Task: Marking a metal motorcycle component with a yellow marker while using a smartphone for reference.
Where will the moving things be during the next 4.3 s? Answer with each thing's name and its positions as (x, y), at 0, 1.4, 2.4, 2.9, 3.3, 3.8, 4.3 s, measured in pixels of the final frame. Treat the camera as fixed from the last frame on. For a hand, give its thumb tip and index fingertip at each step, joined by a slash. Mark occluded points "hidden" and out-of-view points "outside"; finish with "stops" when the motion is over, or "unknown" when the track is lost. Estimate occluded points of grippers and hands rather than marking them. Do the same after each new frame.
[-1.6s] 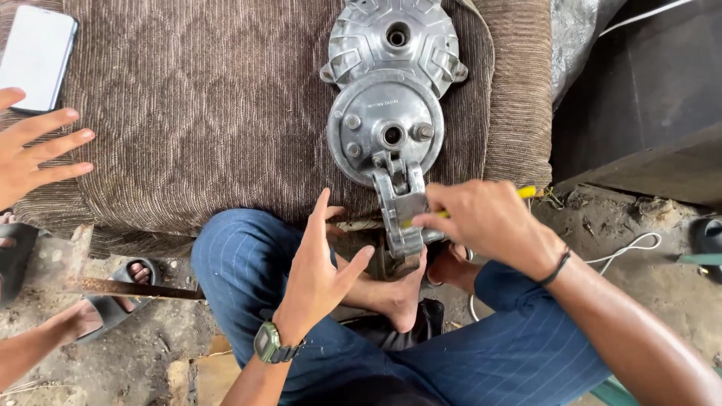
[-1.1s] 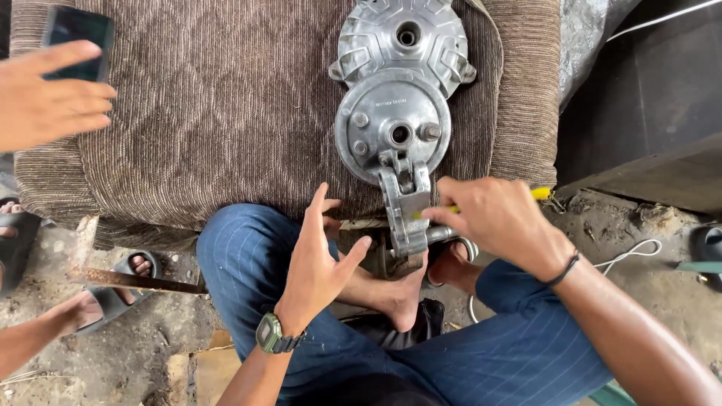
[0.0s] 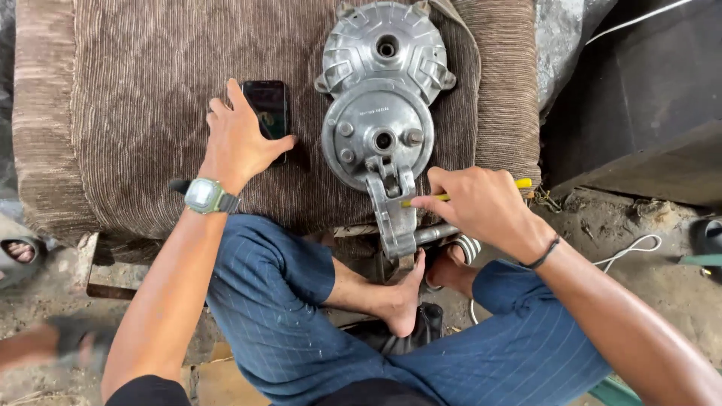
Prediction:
black smartphone: (266, 120) hidden hidden hidden hidden (158, 37) (156, 63)
left hand: (296, 139)/(227, 79) outside (396, 19)/(381, 15) unknown

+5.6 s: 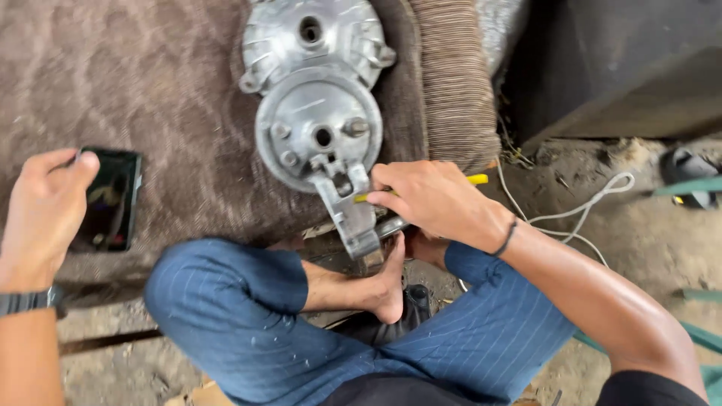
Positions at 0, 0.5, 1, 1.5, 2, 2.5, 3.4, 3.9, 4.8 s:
black smartphone: (107, 200) (130, 185) (152, 171) (174, 157) (159, 130) (161, 166) (318, 397) (322, 378) (142, 144)
yellow marker: (421, 188) (423, 194) (429, 192) (434, 182) (432, 181) (431, 181) (428, 177) (424, 184) (421, 177)

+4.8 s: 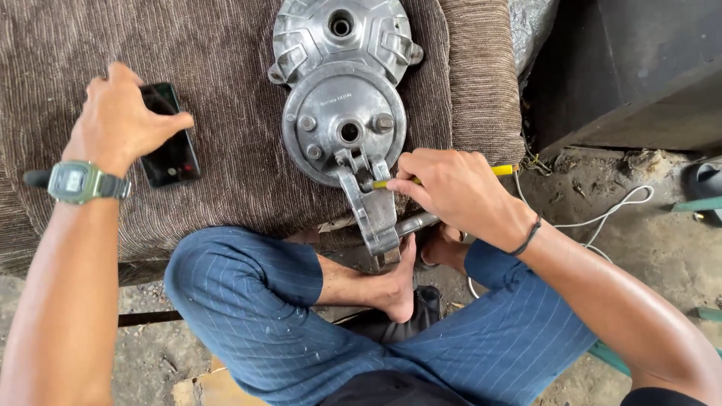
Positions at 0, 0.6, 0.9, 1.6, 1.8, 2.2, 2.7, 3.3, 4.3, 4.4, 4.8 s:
black smartphone: (165, 135) (146, 116) (146, 116) (155, 106) (156, 106) (158, 101) (157, 102) (149, 85) (145, 64) stops
yellow marker: (442, 177) (449, 176) (446, 176) (445, 172) (445, 171) (445, 171) (444, 170) (448, 163) (449, 159) (444, 168) (448, 160)
left hand: (192, 120)/(136, 86) (250, 157)/(192, 109) (215, 171)/(152, 146) (185, 152)/(121, 119) (184, 150)/(123, 111) (178, 146)/(129, 75) (179, 145)/(131, 75) (162, 134)/(128, 58) (165, 115)/(100, 34) (185, 124)/(107, 46) (372, 251)/(343, 214)

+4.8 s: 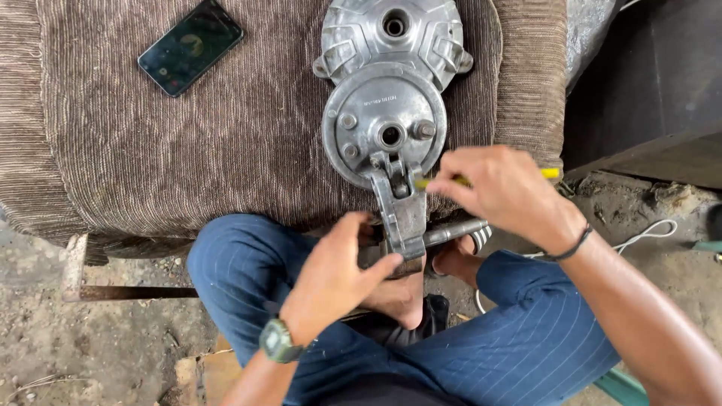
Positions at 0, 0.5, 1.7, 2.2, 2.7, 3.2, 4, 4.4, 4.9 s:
yellow marker: (487, 178) (485, 173) (485, 173) (480, 180) (479, 186) (480, 189) (479, 196) (481, 184) (476, 163)
left hand: (398, 260)/(370, 218) (425, 251)/(412, 218) (414, 245)/(412, 220) (417, 248)/(417, 232) (419, 248)/(415, 246) (419, 244)/(420, 241) (418, 246)/(420, 239) (418, 250)/(416, 237) (415, 247)/(414, 238)
right hand: (431, 189)/(452, 188) (429, 179)/(450, 186) (428, 188)/(452, 191) (423, 194)/(446, 203) (421, 196)/(443, 204) (421, 199)/(443, 202) (422, 202)/(445, 206) (424, 198)/(448, 208) (420, 193)/(445, 193)

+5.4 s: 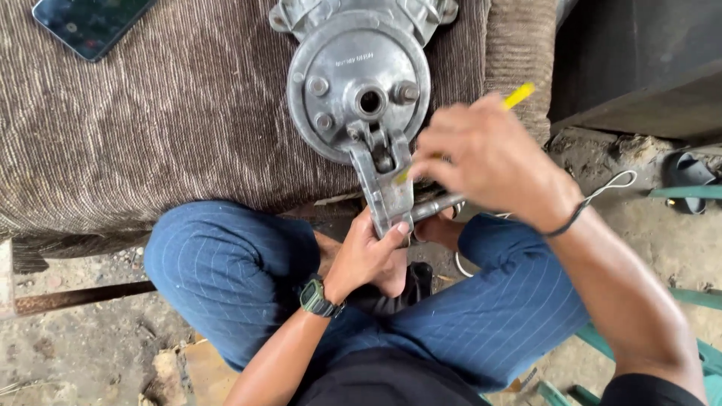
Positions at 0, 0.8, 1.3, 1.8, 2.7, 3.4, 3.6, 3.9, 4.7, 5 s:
yellow marker: (465, 134) (475, 129) (472, 137) (467, 138) (454, 145) (445, 161) (463, 144) (451, 160) (444, 165) (449, 157)
left hand: (406, 224)/(406, 208) (409, 222)/(408, 225) (409, 223)/(407, 227) (408, 224)/(406, 218) (407, 224)/(406, 214) (407, 225)/(408, 206) (407, 224)/(407, 213) (407, 224)/(407, 212) (408, 225)/(407, 223) (402, 230)/(402, 214)
right hand: (400, 175)/(418, 175) (416, 167)/(433, 165) (412, 175)/(436, 173) (409, 180)/(428, 172) (399, 188)/(422, 183) (393, 185)/(426, 181) (405, 185)/(431, 171) (398, 185)/(434, 182) (393, 203)/(420, 186) (397, 202)/(425, 183)

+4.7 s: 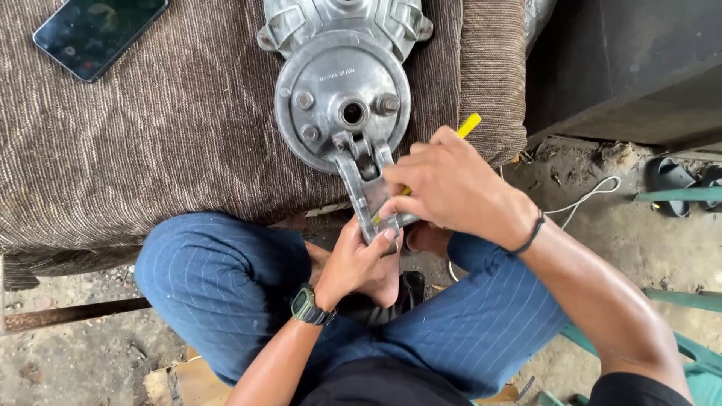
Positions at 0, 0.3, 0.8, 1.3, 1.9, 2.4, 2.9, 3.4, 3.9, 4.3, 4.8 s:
yellow marker: (425, 169) (429, 161) (426, 164) (425, 166) (434, 142) (428, 150) (438, 138) (432, 147) (428, 160) (436, 155) (436, 155)
right hand: (378, 207)/(404, 190) (381, 206)/(408, 187) (385, 210)/(407, 186) (384, 212)/(410, 187) (384, 199)/(411, 174) (381, 203)/(409, 180) (385, 190)/(420, 163) (383, 198)/(418, 177) (380, 204)/(416, 185) (381, 197)/(416, 182) (382, 197)/(419, 179)

